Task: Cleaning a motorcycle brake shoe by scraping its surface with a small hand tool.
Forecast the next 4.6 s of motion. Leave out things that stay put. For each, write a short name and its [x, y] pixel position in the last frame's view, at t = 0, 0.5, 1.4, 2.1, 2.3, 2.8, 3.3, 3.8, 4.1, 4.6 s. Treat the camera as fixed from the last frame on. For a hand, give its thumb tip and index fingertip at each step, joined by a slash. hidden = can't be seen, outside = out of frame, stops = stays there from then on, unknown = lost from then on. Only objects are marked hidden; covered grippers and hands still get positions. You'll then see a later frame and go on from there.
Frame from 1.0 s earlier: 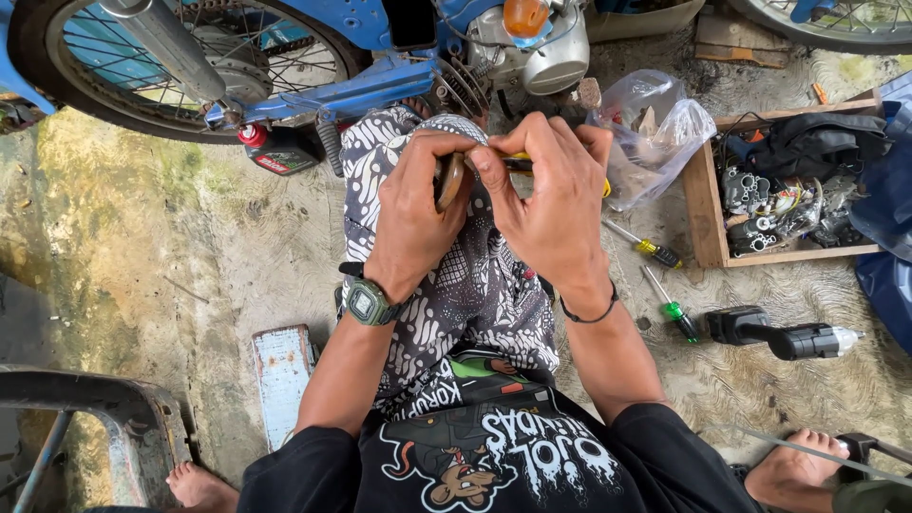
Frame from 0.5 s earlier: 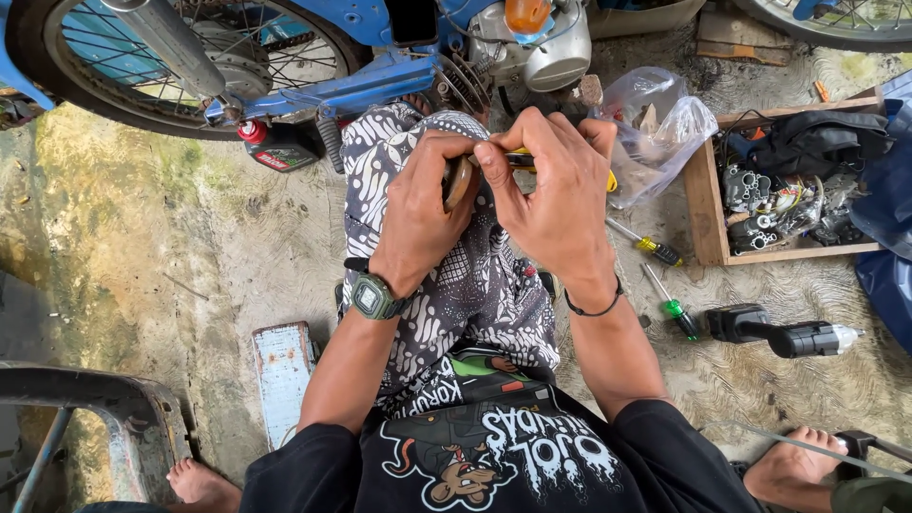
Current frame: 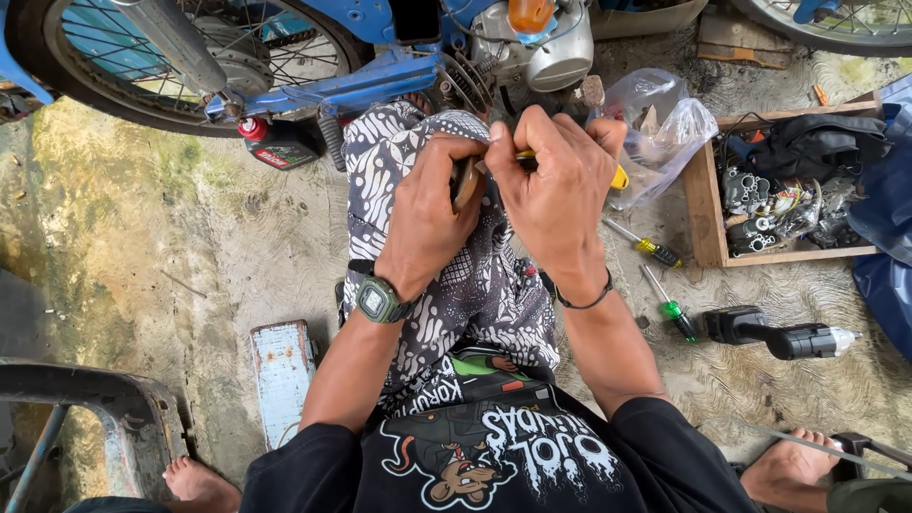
brown curved brake shoe: [465, 184] [459, 191] [461, 192] [457, 193] [455, 189] [457, 194] [462, 202] [454, 198] [446, 191] [433, 191]
yellow utility knife: [566, 165] [561, 165] [567, 168] [566, 174] [566, 174] [566, 175] [567, 173] [560, 176] [550, 179] [532, 178]
left hand: [477, 167]/[479, 153] [467, 171]/[469, 159] [469, 170]/[470, 159] [470, 171]/[472, 159] [470, 171]/[469, 157] [469, 172]/[471, 161] [472, 180]/[467, 173] [464, 176]/[464, 168] [460, 173]/[459, 156] [443, 175]/[444, 157]
right hand: [496, 117]/[524, 165] [492, 116]/[519, 168] [491, 120]/[516, 174] [489, 127]/[520, 183] [483, 129]/[513, 182] [486, 129]/[519, 183] [492, 122]/[520, 178] [476, 125]/[510, 178] [468, 133]/[504, 188] [447, 129]/[480, 183]

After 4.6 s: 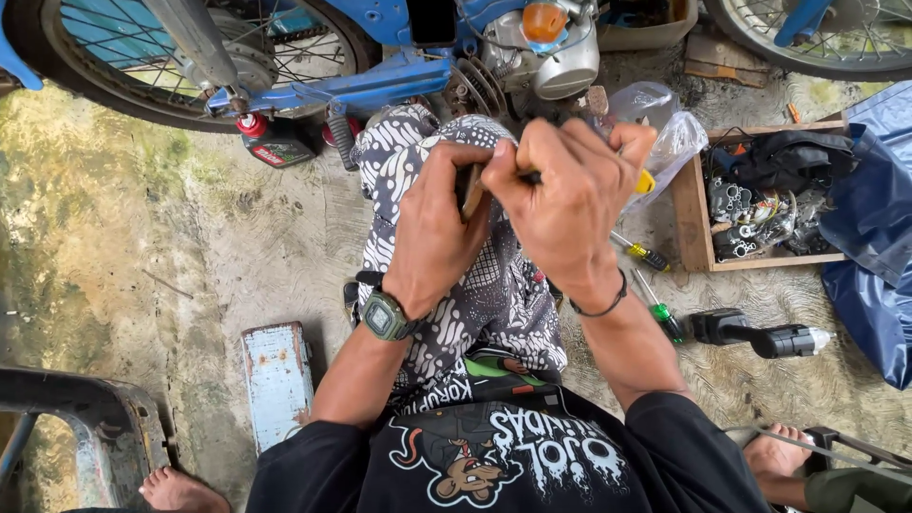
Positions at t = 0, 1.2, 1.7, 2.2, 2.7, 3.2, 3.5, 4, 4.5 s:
brown curved brake shoe: [472, 191] [422, 202] [433, 205] [442, 211] [439, 209] [435, 207] stops
yellow utility knife: [579, 180] [522, 195] [539, 201] [554, 209] [549, 203] stops
left hand: [481, 175]/[486, 158] [446, 188]/[434, 171] [456, 192]/[445, 174] [465, 195]/[456, 180] [460, 192]/[448, 177] [459, 190]/[446, 178] [462, 188]/[448, 173] stops
right hand: [499, 131]/[524, 183] [433, 150]/[466, 204] [449, 155]/[478, 199] [452, 168]/[488, 210] [463, 152]/[487, 205] [461, 165]/[476, 214] [453, 158]/[480, 202] [454, 158]/[478, 193] [455, 163]/[474, 199]

